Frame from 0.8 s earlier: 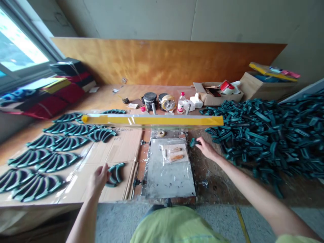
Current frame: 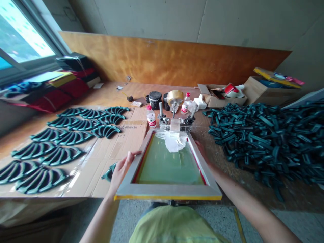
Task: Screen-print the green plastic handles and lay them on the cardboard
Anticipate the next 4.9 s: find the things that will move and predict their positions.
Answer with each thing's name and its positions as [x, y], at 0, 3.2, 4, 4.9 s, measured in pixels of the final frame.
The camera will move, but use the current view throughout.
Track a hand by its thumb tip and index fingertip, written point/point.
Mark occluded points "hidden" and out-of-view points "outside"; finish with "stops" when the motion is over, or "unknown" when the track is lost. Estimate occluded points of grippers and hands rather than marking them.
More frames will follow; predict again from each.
screen printing frame with green mesh: [169, 162] [166, 121] [169, 158] [168, 166]
small squeegee: [175, 126] [175, 126] [175, 126] [174, 146]

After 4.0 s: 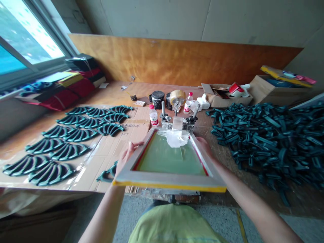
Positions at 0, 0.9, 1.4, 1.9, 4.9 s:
screen printing frame with green mesh: [170, 157] [170, 165] [170, 165] [175, 123] [175, 123]
small squeegee: [178, 124] [176, 145] [176, 128] hidden [177, 117]
green plastic handle: [127, 164] [127, 164] [127, 164] hidden [110, 142]
green plastic handle: [120, 167] [120, 167] [120, 167] [120, 167] [105, 142]
green plastic handle: [110, 173] [110, 173] [110, 173] [110, 173] [99, 141]
green plastic handle: [104, 178] [104, 178] [104, 178] [104, 178] [92, 142]
green plastic handle: hidden hidden hidden [178, 150] [86, 143]
left hand: [135, 143]/[143, 144] [149, 162]/[149, 157] [142, 155]/[145, 152] [138, 127]/[145, 128] [112, 145]/[106, 142]
right hand: [191, 142]/[189, 142] [181, 148]/[178, 150] [181, 128]/[180, 119] [182, 153]/[182, 148] [198, 149]/[200, 151]

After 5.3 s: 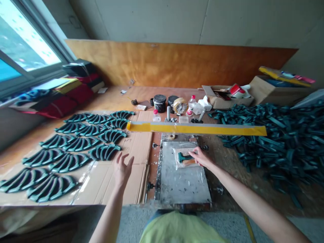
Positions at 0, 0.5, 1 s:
screen printing frame with green mesh: [190, 131] [191, 139] hidden
small squeegee: [183, 120] [183, 120] [184, 136]
left hand: [132, 156]/[129, 155] [143, 132]/[151, 141] unknown
right hand: [189, 152]/[192, 152] [188, 160]/[185, 151] [186, 142]/[183, 134]

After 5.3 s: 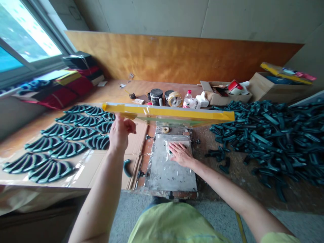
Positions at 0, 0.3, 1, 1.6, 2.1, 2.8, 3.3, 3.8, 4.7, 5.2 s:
screen printing frame with green mesh: [171, 118] [168, 155] [167, 162] [167, 163] [171, 123] [168, 117] [168, 117] [168, 154] [168, 162] [167, 160]
small squeegee: hidden [174, 121] [175, 150] [174, 136] hidden hidden hidden [175, 122] [172, 148] [175, 124]
green plastic handle: [175, 151] hidden hidden hidden [177, 149] [120, 168] [117, 168] stops
green plastic handle: hidden hidden hidden hidden hidden [211, 153] [178, 147] hidden hidden hidden
left hand: [120, 115]/[132, 123] [129, 141]/[140, 144] [146, 161]/[145, 156] [145, 160]/[144, 155] [126, 118]/[139, 123] [122, 167]/[126, 176] [129, 138]/[131, 141] [134, 142]/[143, 143] [146, 160]/[144, 154] [135, 147]/[143, 148]

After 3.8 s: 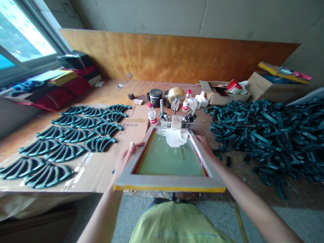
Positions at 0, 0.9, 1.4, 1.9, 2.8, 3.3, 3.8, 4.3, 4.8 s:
screen printing frame with green mesh: [170, 155] [170, 163] [169, 161] [171, 118] [171, 118] [173, 121] [170, 163] stops
small squeegee: [176, 122] [174, 149] [177, 125] hidden hidden hidden [176, 131] [175, 145] [176, 128]
green plastic handle: hidden hidden hidden [177, 147] [113, 177] stops
green plastic handle: hidden hidden hidden hidden [208, 148] [177, 149] hidden hidden hidden
left hand: [136, 145]/[145, 145] [148, 162]/[146, 156] [137, 149]/[145, 149] [145, 134]/[151, 136] [121, 174]/[116, 183] [131, 121]/[140, 133] [147, 162]/[143, 155] [147, 162]/[146, 157] [146, 160]/[144, 153]
right hand: [194, 140]/[195, 139] [180, 149]/[176, 151] [184, 125]/[183, 117] [180, 152]/[179, 149] [205, 151]/[207, 148] [180, 152]/[177, 150] [177, 135]/[175, 129] [180, 147]/[178, 149] [177, 133]/[173, 122]

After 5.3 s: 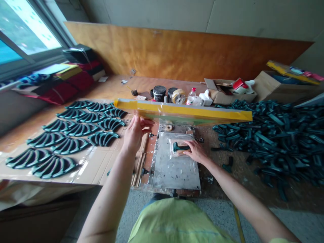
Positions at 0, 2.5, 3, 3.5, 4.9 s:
screen printing frame with green mesh: [180, 115] [172, 161] [172, 161] [178, 136] [193, 115]
small squeegee: hidden [181, 150] [180, 141] [181, 119] hidden
green plastic handle: [181, 147] [109, 176] stops
green plastic handle: hidden hidden hidden [180, 149] [105, 183]
left hand: [139, 114]/[146, 118] [151, 158]/[150, 153] [151, 157]/[150, 152] [136, 122]/[146, 123] [108, 181]/[112, 187]
right hand: [187, 149]/[186, 143] [188, 148]/[183, 151] [182, 145]/[178, 141] [195, 137]/[195, 139] [231, 170]/[226, 166]

